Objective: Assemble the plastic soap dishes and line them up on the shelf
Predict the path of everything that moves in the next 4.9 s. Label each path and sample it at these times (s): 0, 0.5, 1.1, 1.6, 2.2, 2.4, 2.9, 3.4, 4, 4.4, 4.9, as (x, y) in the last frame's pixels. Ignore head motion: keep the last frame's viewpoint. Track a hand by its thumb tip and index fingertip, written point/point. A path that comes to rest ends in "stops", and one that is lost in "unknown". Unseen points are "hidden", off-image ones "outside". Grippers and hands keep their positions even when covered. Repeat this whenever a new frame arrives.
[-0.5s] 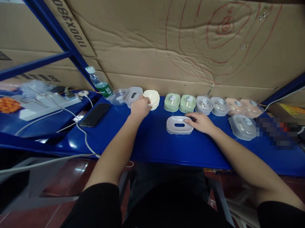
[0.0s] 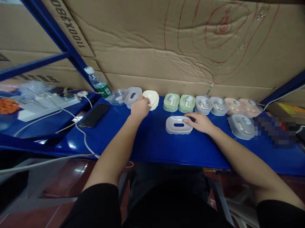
gray slotted soap dish body: (179, 125) (179, 125) (198, 102) (181, 116) (177, 121) (176, 123) stops
cream soap dish base: (151, 98) (153, 96) (170, 125) (170, 123) (174, 126) (174, 126) (174, 126) (174, 126) (174, 126) (174, 126) hidden
clear soap dish lid with sticker: (118, 96) (118, 96) (118, 96) (118, 96) (118, 96) (118, 96) (118, 96) (120, 96) (115, 78) (176, 104) (178, 120)
left hand: (149, 107)/(150, 105) (150, 102)/(149, 99) (164, 116)/(160, 118) (166, 115)/(164, 117) (167, 109)/(165, 114) (171, 117)/(167, 118) (169, 115)/(165, 116) (122, 100)/(118, 98) (117, 84)/(110, 84) (169, 100)/(168, 100) (175, 110)/(171, 118)
right hand: (184, 121)/(183, 117) (183, 136)/(179, 116) (200, 121)/(208, 93) (184, 129)/(185, 106) (180, 134)/(180, 111) (179, 137)/(180, 114) (180, 136)/(179, 113) (181, 135)/(180, 113) (182, 136)/(179, 113) (185, 124)/(195, 95) (186, 130)/(184, 113)

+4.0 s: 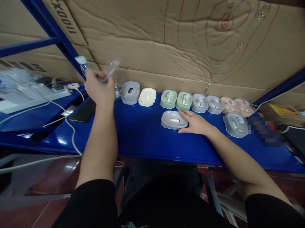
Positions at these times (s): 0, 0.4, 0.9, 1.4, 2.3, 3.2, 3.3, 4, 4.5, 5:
gray slotted soap dish body: (174, 120) (174, 120) (174, 120) (175, 121) (185, 124) (220, 123) stops
clear soap dish lid with sticker: (110, 70) (174, 101) (175, 117) (175, 118) (186, 121) (220, 122) stops
cream soap dish base: (147, 97) (147, 97) (147, 97) (147, 97) (147, 97) (147, 97) (147, 97) (148, 96) (159, 94) (167, 118)
left hand: (111, 77)/(104, 76) (166, 96)/(165, 96) (172, 107)/(168, 115) (173, 108)/(167, 116) (180, 125)/(171, 126) (168, 115)/(166, 111) (166, 110)/(163, 107) (150, 106)/(150, 103) (156, 106)/(156, 102) (154, 127)/(158, 124)
right hand: (178, 133)/(176, 110) (181, 121)/(192, 93) (182, 127)/(181, 111) (183, 133)/(183, 118) (195, 116)/(189, 113) (174, 131)/(176, 128) (174, 128)/(175, 125) (190, 107)/(192, 112) (192, 107)/(192, 106) (179, 124)/(176, 119)

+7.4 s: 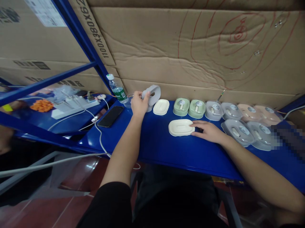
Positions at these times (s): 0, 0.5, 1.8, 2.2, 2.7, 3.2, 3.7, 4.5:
gray slotted soap dish body: (152, 95) (156, 97) (185, 123) (185, 126) (184, 128) stops
left hand: (148, 92)/(143, 96) (149, 92)/(145, 98) (179, 114)/(178, 118) (180, 120)/(176, 124) (179, 122)/(175, 123) (161, 102)/(159, 102) (135, 108)/(136, 106) unknown
right hand: (192, 133)/(189, 126) (192, 133)/(188, 127) (191, 135)/(192, 115) (192, 135)/(190, 117) stops

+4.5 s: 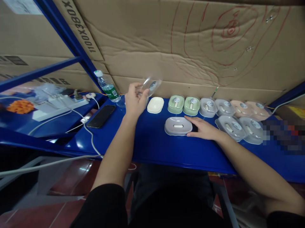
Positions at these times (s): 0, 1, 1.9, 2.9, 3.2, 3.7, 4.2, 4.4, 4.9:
gray slotted soap dish body: (178, 126) (178, 126) (194, 127) (213, 125) stops
clear soap dish lid with sticker: hidden (179, 123) (194, 124) (214, 123) stops
cream soap dish base: (155, 105) (155, 105) (155, 105) (158, 112) (157, 113) (157, 113) (158, 121) (164, 127) (169, 123)
gray slotted soap dish body: (140, 101) (140, 101) (140, 101) (140, 101) (144, 99) (146, 106) (148, 106) (159, 110) (163, 115)
right hand: (187, 136)/(183, 116) (187, 132)/(185, 114) (191, 128)/(184, 121) (189, 132)/(187, 124) (188, 134)/(185, 126) (188, 135)/(184, 127) (188, 135)/(184, 126) (188, 135)/(184, 126) (186, 137)/(181, 127)

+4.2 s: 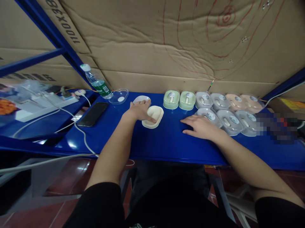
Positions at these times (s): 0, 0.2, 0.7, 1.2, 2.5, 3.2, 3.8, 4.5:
cream soap dish base: (153, 117) (159, 123) (163, 119) (163, 119) (163, 119) (163, 119) (163, 119) hidden
gray slotted soap dish body: (142, 102) (153, 105) (158, 111) (161, 109) (162, 117) stops
clear soap dish lid with sticker: (119, 96) (119, 96) (119, 96) (119, 96) (119, 96) (138, 97) (169, 101) (166, 114)
left hand: (156, 121)/(152, 100) (157, 127)/(164, 108) (161, 118)/(161, 105) (162, 116)/(162, 102) (161, 118)/(160, 102) (137, 104)/(136, 100) (163, 94)/(164, 97) (167, 125)/(169, 106)
right hand: (184, 130)/(180, 122) (184, 130)/(180, 122) (182, 132)/(177, 123) (174, 134)/(169, 124) (175, 134)/(169, 117) (177, 134)/(170, 118) (179, 124)/(187, 100) (173, 124)/(174, 104)

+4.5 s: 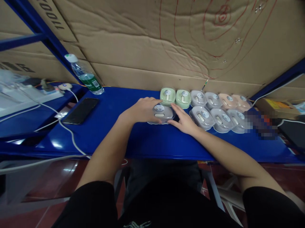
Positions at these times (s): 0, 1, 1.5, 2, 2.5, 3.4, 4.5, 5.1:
gray slotted soap dish body: (162, 115) (175, 117) (186, 118) (188, 118) (190, 117) (175, 121) (171, 121) (171, 121)
clear soap dish lid with sticker: (162, 111) (176, 114) (187, 115) (189, 115) (191, 115) (176, 117) (118, 93) (114, 91)
left hand: (162, 123)/(165, 103) (173, 120)/(173, 111) (177, 129)/(178, 112) (175, 127)/(177, 114) (171, 122)/(171, 112) (169, 128)/(175, 108) (117, 91)/(106, 91) (118, 96)/(116, 97)
right hand: (168, 122)/(170, 101) (185, 114)/(178, 112) (180, 117)/(181, 107) (182, 118)/(182, 109) (179, 118)/(180, 109) (177, 126)/(173, 112) (175, 132)/(172, 116) (175, 134)/(171, 118)

